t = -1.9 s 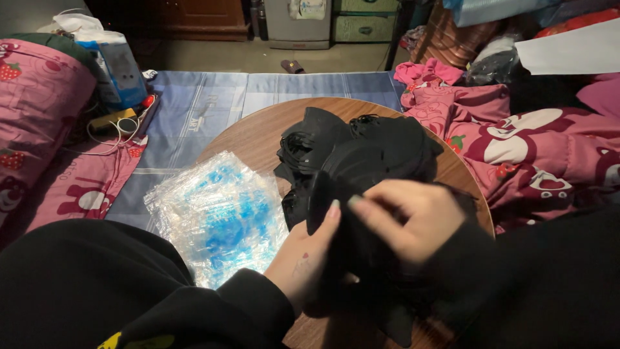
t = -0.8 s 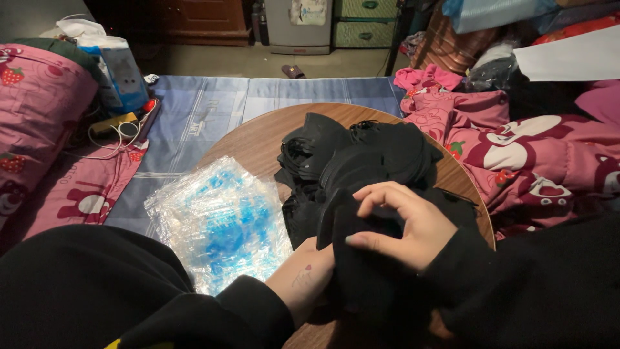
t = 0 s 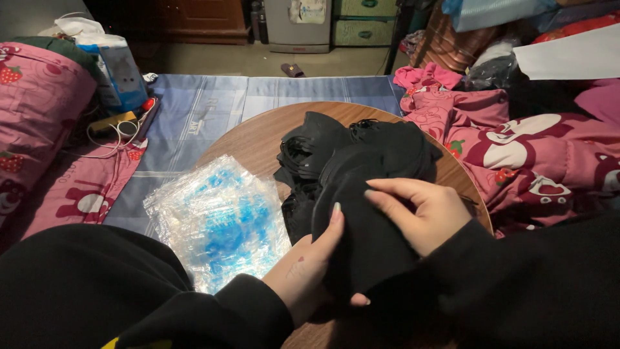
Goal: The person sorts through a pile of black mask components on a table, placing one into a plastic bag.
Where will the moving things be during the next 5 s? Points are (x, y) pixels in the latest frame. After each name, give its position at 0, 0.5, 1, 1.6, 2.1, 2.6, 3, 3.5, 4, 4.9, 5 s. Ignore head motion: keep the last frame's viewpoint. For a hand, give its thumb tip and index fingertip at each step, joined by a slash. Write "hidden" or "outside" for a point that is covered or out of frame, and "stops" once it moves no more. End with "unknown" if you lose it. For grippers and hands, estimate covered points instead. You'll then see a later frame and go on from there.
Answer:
stack of black masks: (341, 242) (356, 240) (357, 241) (354, 245) (348, 244) (319, 216) (325, 224) (327, 226) (328, 225) (341, 243) (338, 241)
black folded mask: hidden hidden hidden hidden hidden (420, 219) (419, 223) (419, 223) (428, 212) (383, 240) (385, 225)
left hand: (340, 203)/(376, 242) (354, 212)/(374, 241) (360, 223)/(374, 258) (358, 244)/(360, 267) (354, 235)/(356, 264) (316, 197)/(333, 225) (327, 206)/(341, 240) (328, 210)/(339, 247) (327, 208)/(343, 242) (357, 220)/(377, 254) (350, 214)/(376, 243)
right hand: (376, 202)/(374, 189) (365, 205)/(366, 199) (363, 209)/(362, 199) (346, 238)/(335, 195) (355, 236)/(340, 188) (416, 210)/(424, 173) (418, 242)/(427, 208) (418, 238)/(428, 199) (444, 172)/(453, 180) (388, 214)/(395, 207) (402, 185)/(407, 187)

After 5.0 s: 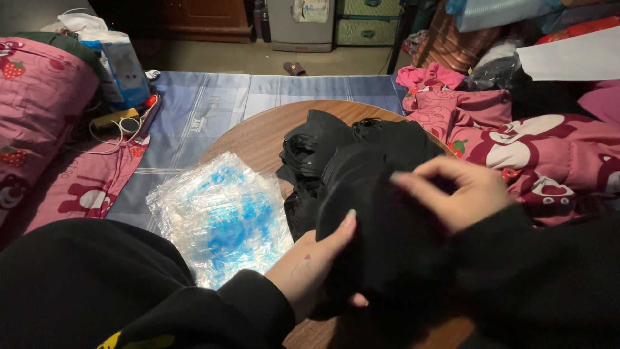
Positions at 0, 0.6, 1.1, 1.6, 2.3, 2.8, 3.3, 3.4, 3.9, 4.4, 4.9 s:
stack of black masks: (341, 238) (346, 234) (360, 235) (360, 236) (360, 238) (355, 241) (352, 239) (348, 235) (327, 219) stops
black folded mask: (387, 223) (375, 227) hidden hidden hidden hidden hidden hidden hidden hidden hidden
black folded mask: hidden hidden hidden hidden hidden hidden hidden hidden (423, 221) (425, 222) (438, 193)
left hand: (354, 211)/(379, 241) (340, 199)/(379, 232) (358, 215)/(381, 240) (362, 220)/(378, 246) (362, 225)/(371, 257) (364, 246)/(362, 265) (353, 234)/(357, 258) (348, 218)/(353, 252) (321, 197)/(338, 222) (327, 198)/(343, 228) (331, 199)/(348, 230)
right hand: (405, 183)/(410, 185) (381, 194)/(379, 191) (371, 208)/(363, 190) (370, 210)/(361, 190) (368, 214)/(364, 198) (352, 247)/(334, 212) (361, 240)/(350, 185) (373, 242)/(366, 180) (432, 247)/(432, 204) (430, 243)/(437, 214) (449, 164)/(459, 171)

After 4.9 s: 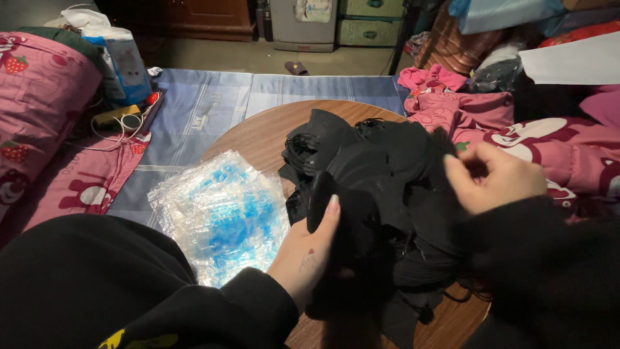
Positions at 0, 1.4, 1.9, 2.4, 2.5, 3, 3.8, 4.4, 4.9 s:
stack of black masks: (333, 219) (338, 229) (355, 239) (363, 239) (363, 240) (356, 242) (358, 232) stops
black folded mask: (441, 194) (393, 196) (372, 235) hidden hidden hidden hidden hidden hidden
left hand: (335, 199)/(351, 230) (340, 201)/(370, 229) (359, 214)/(383, 243) (362, 216)/(382, 247) (365, 218)/(381, 250) (356, 245)/(354, 262) (348, 253)/(353, 249) (349, 255)/(354, 244) (355, 254)/(357, 248)
right hand: (453, 164)/(462, 171) (423, 175)/(422, 162) (378, 213)/(373, 193) (375, 218)/(367, 200) (374, 219)/(367, 201) (357, 240)/(346, 186) (351, 228)/(362, 191) (350, 230)/(357, 198) (350, 231)/(354, 199)

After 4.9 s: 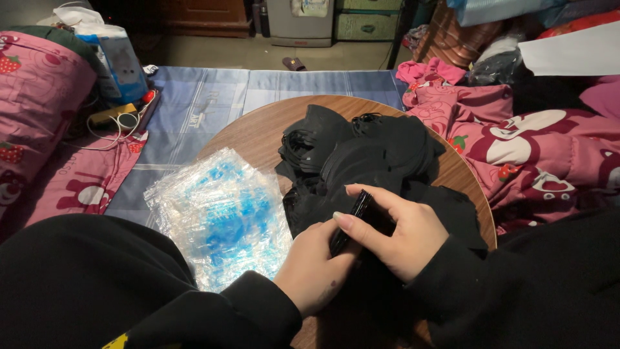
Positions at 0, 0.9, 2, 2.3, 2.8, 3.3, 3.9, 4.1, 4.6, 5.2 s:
stack of black masks: (356, 228) (354, 228) (351, 227) (334, 218) (326, 212) (331, 213) (335, 226) (333, 226) (355, 234) (359, 234)
black folded mask: hidden hidden hidden (424, 215) (425, 216) (377, 224) (386, 208) (388, 194) (367, 231) hidden
left hand: (352, 250)/(354, 244) (353, 247)/(359, 246) (349, 231)/(350, 254) (332, 200)/(336, 243) (323, 194)/(332, 241) (333, 198)/(346, 231) (345, 202)/(374, 236) (333, 194)/(368, 220) (352, 204)/(381, 237) (359, 214)/(378, 244)
right hand: (347, 226)/(350, 194) (348, 230)/(347, 197) (365, 211)/(361, 186) (425, 225)/(439, 197) (428, 236)/(443, 211) (388, 198)/(389, 191) (406, 182)/(410, 168) (415, 166)/(419, 155) (375, 208)/(366, 190) (373, 210)/(364, 195)

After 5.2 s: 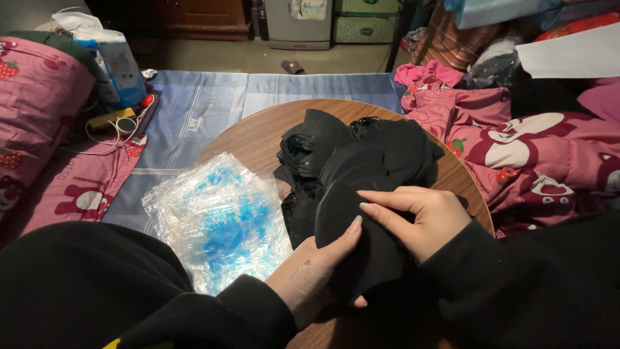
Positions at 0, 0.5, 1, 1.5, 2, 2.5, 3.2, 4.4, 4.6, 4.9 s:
stack of black masks: (358, 238) (354, 242) (345, 234) (321, 207) (320, 208) (320, 208) (336, 224) (354, 233) stops
black folded mask: hidden hidden hidden (420, 220) (420, 219) (428, 215) (375, 233) (362, 231) hidden hidden
left hand: (358, 218)/(377, 247) (358, 243)/(363, 265) (341, 207)/(349, 254) (307, 187)/(329, 223) (310, 188)/(324, 232) (308, 187)/(328, 229) (346, 215)/(347, 250) (355, 214)/(379, 235) (359, 215)/(377, 245) (363, 223)/(372, 249)
right hand: (372, 214)/(363, 199) (351, 238)/(339, 190) (369, 239)/(367, 170) (417, 265)/(414, 212) (425, 243)/(424, 212) (447, 192)/(440, 172) (398, 193)/(381, 176) (373, 215)/(367, 188) (372, 216)/(365, 191) (372, 218)/(365, 193)

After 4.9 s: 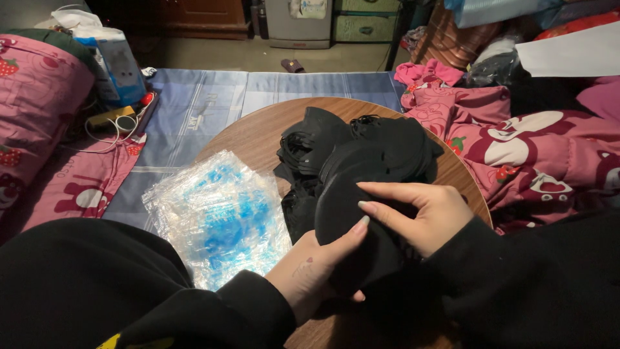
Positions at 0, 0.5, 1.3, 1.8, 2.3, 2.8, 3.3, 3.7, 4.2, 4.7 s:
stack of black masks: (356, 233) (352, 238) (347, 223) (341, 215) (356, 218) (365, 203) (366, 204) (366, 206) (365, 201) (359, 220)
clear plastic bag with blue print: (227, 222) (227, 222) (227, 222) (227, 222) (227, 222) (227, 222) (247, 233) (244, 228) (282, 176) (346, 195)
left hand: (363, 219)/(373, 245) (356, 252)/(352, 265) (348, 208)/(344, 248) (338, 204)/(338, 237) (307, 205)/(327, 235) (225, 218)/(204, 235) (216, 211)/(199, 235) (198, 194)/(197, 215) (214, 154)/(230, 150) (304, 187)/(310, 186)
right hand: (372, 214)/(365, 190) (350, 239)/(338, 189) (385, 240)/(375, 185) (386, 239)/(378, 188) (384, 217)/(376, 211) (390, 205)/(386, 199) (389, 209)/(384, 204) (388, 209)/(382, 206) (390, 198)/(383, 190) (378, 199)/(378, 208)

